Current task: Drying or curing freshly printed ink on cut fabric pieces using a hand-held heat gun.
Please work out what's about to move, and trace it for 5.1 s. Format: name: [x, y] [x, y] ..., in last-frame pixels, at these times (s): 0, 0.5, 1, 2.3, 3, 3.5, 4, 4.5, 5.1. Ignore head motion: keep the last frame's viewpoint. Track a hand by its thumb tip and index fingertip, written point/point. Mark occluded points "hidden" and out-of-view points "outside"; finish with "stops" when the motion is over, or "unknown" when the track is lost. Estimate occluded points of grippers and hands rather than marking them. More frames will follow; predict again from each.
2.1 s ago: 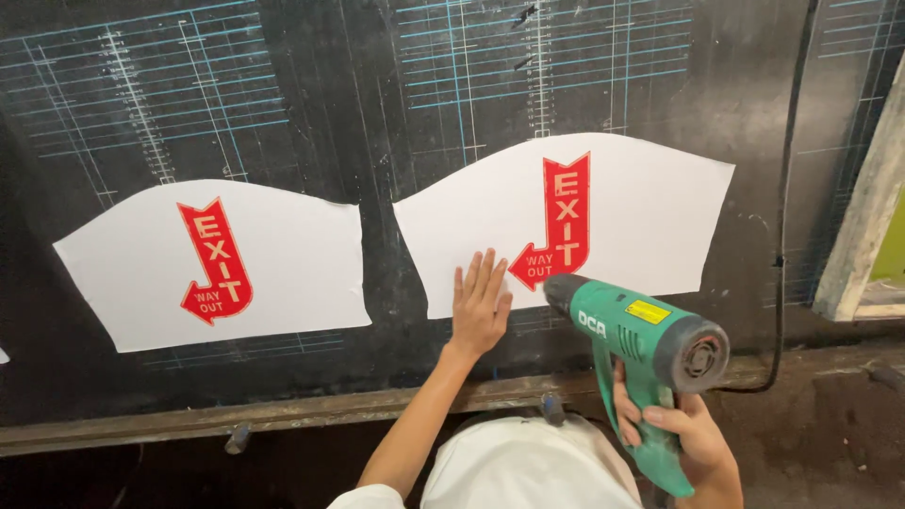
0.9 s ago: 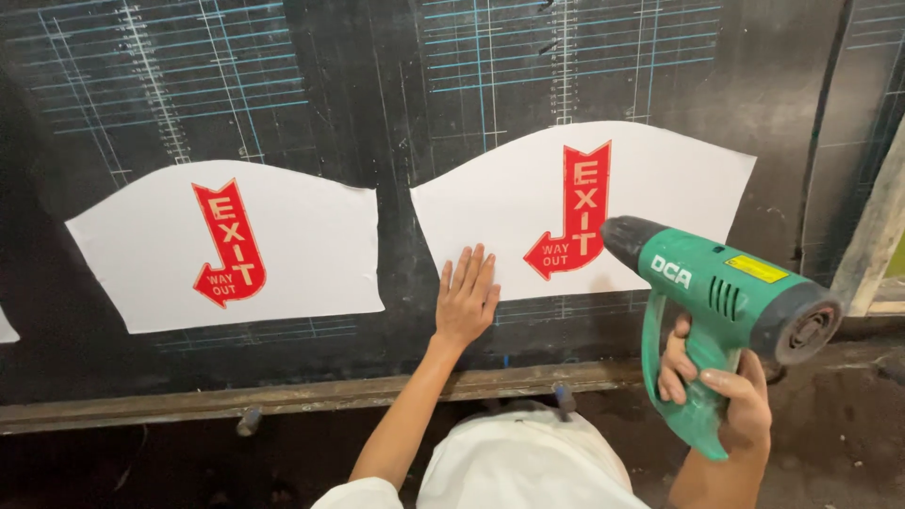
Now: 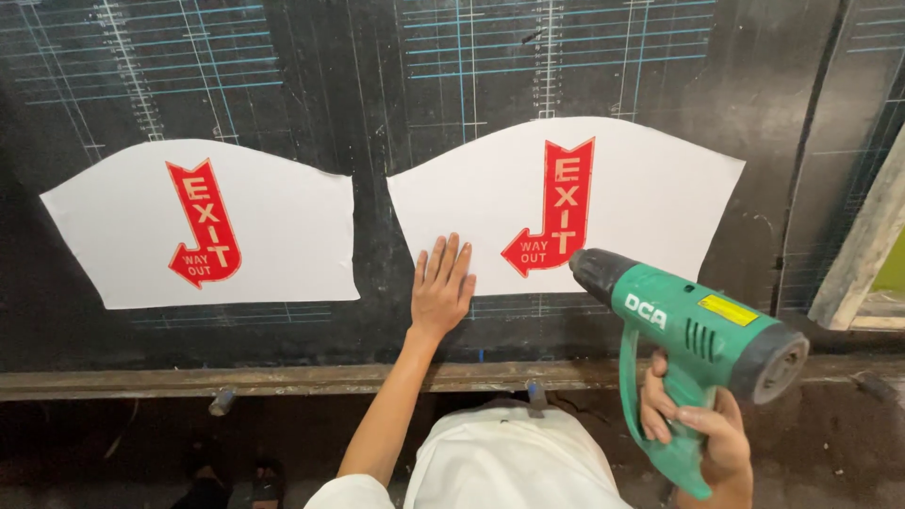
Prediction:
green heat gun: [686, 339] [616, 352] [643, 335] [711, 224] [717, 204] [712, 210] [719, 200] [707, 239] [677, 293]
left hand: [471, 275]/[467, 245] [487, 273]/[484, 237] [424, 246]/[410, 216] [508, 154]/[491, 111] [508, 165]/[494, 122] stops
right hand: [686, 416]/[656, 366] [599, 421]/[584, 374] [624, 401]/[608, 357] [709, 305]/[671, 254] [712, 285]/[679, 239] [711, 285]/[672, 242] [713, 283]/[677, 234] [708, 315]/[673, 267] [699, 365]/[655, 324]

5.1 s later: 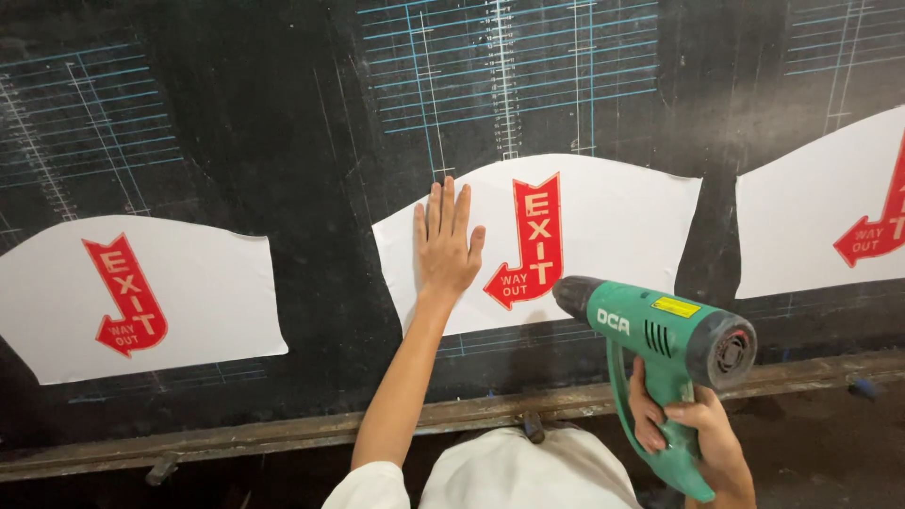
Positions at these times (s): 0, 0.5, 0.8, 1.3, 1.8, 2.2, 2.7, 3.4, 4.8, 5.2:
green heat gun: [649, 338] [666, 297] [660, 309] [657, 334] [662, 300] [635, 257] [633, 278] [636, 317] [637, 271] [632, 306]
left hand: [482, 226]/[466, 188] [489, 233]/[471, 192] [513, 224]/[507, 187] [548, 208]/[543, 173] [516, 227]/[507, 189] [476, 265]/[460, 229] [478, 268]/[462, 233] [508, 235]/[500, 199] [468, 258]/[451, 229] [466, 260]/[454, 229]
right hand: [675, 408]/[633, 367] [672, 368]/[639, 324] [673, 380]/[638, 330] [673, 408]/[636, 362] [669, 371]/[636, 328] [640, 330]/[610, 286] [643, 351]/[612, 307] [651, 386]/[618, 348] [641, 345]/[611, 300] [642, 373]/[614, 330]

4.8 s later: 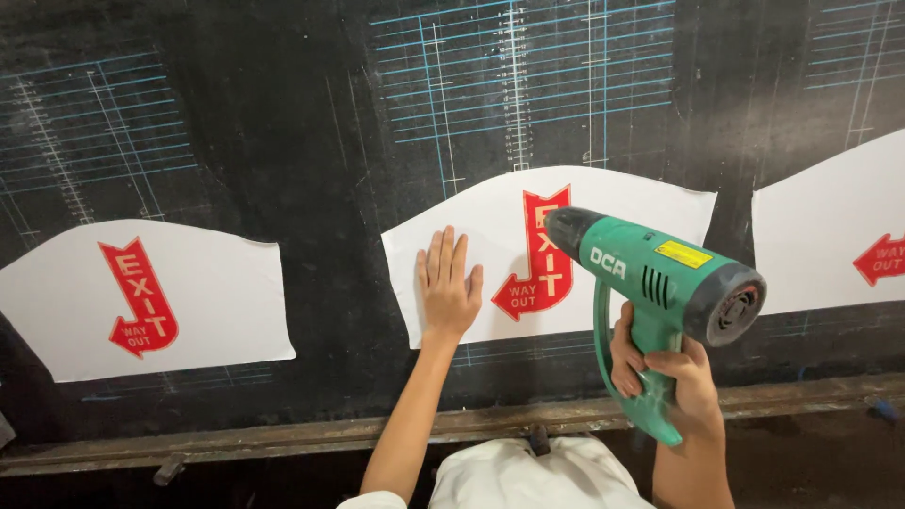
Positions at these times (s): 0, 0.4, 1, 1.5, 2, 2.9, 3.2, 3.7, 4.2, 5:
green heat gun: [648, 287] [642, 321] [643, 356] [653, 357] [663, 339] [674, 268] [658, 277] [649, 332] [625, 378] [594, 388]
left hand: [478, 268]/[462, 239] [475, 269]/[465, 239] [479, 272]/[471, 242] [493, 275]/[471, 243] [497, 280]/[474, 240] [498, 276]/[475, 238] [497, 276]/[474, 237] [485, 272]/[471, 240] [485, 272]/[473, 241] [475, 295]/[468, 268]
right hand: [651, 362]/[621, 315] [651, 391]/[623, 345] [658, 427]/[625, 388] [665, 425]/[634, 390] [672, 411]/[641, 371] [668, 343]/[644, 298] [661, 351]/[633, 304] [664, 404]/[631, 358] [632, 448]/[608, 405] [606, 457]/[577, 414]

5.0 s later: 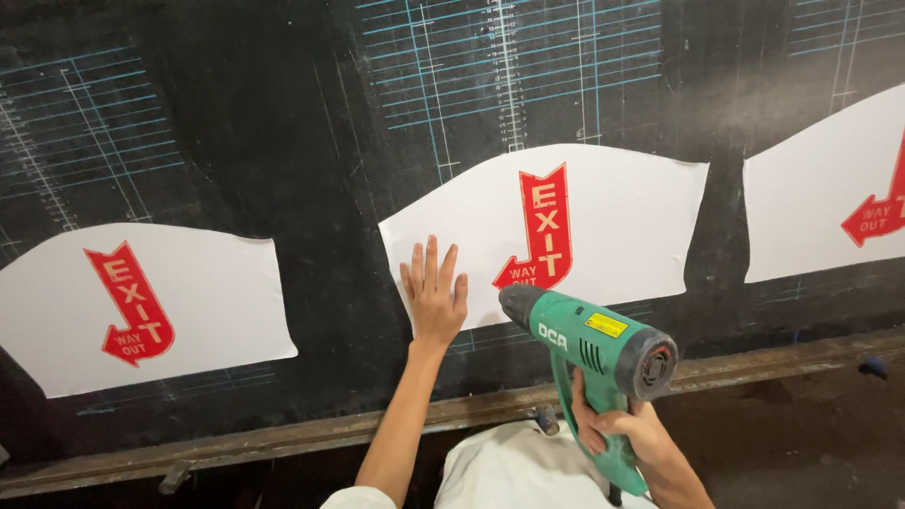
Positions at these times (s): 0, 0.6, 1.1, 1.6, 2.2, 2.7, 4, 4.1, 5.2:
green heat gun: [587, 358] [614, 335] [615, 361] [599, 372] [602, 350] [626, 335] [636, 331] [644, 331] [637, 324]
left hand: [465, 275]/[456, 247] [467, 288]/[456, 266] [465, 288]/[455, 267] [459, 288]/[450, 267] [457, 289]/[450, 273] [467, 287]/[461, 267] [485, 287]/[470, 262] [488, 286]/[471, 261] [490, 242]/[474, 211]
right hand: [602, 424]/[572, 385] [615, 409]/[592, 360] [630, 432]/[601, 391] [617, 440]/[589, 402] [615, 424]/[585, 382] [625, 410]/[604, 359] [633, 408]/[611, 358] [642, 407]/[618, 357] [645, 398]/[617, 351]

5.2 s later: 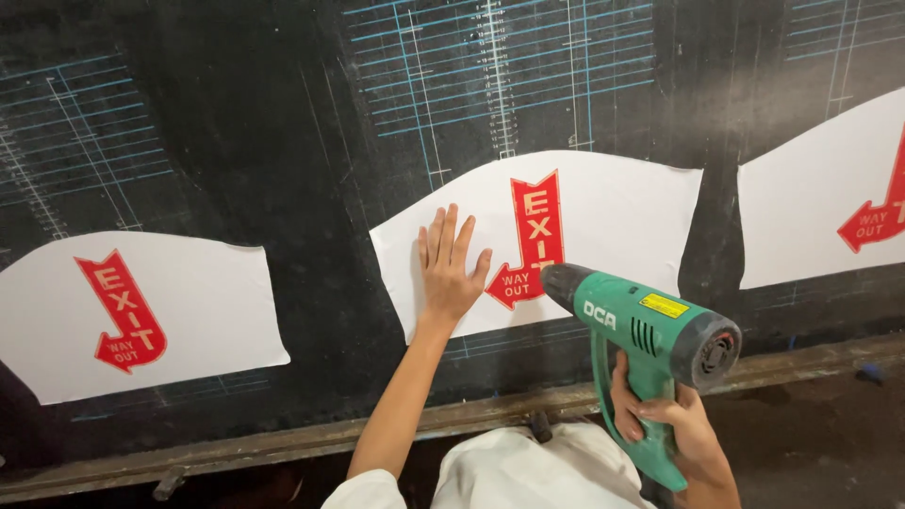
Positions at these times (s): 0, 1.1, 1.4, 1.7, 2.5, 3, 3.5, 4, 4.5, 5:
green heat gun: [636, 336] [635, 260] [643, 246] [677, 239] [672, 324] [625, 368] [599, 364] [641, 358] [637, 302] [656, 282]
right hand: [645, 411]/[617, 363] [633, 339]/[608, 290] [641, 325]/[614, 278] [667, 321]/[647, 275] [679, 401]/[650, 355] [642, 432]/[617, 395] [617, 428]/[585, 391] [650, 409]/[627, 388] [627, 364]/[618, 342] [648, 330]/[631, 325]

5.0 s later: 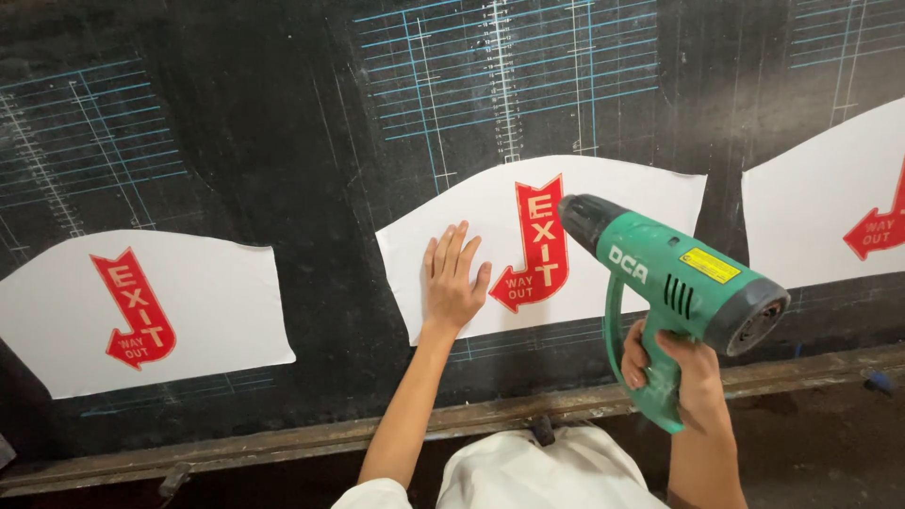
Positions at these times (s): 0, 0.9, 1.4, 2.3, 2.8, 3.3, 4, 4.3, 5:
green heat gun: [667, 290] [610, 369] [589, 368] [627, 335] [627, 353] [638, 326] [657, 281] [662, 261] [651, 293]
left hand: [488, 264]/[478, 241] [497, 260]/[484, 223] [494, 260]/[485, 226] [500, 265]/[478, 226] [509, 272]/[477, 227] stops
right hand: [659, 338]/[641, 333] [621, 425]/[606, 399] [605, 420]/[586, 397] [628, 394]/[613, 364] [635, 411]/[618, 385] [642, 383]/[623, 354] [654, 346]/[637, 314] [654, 326]/[639, 290] [654, 360]/[635, 322]

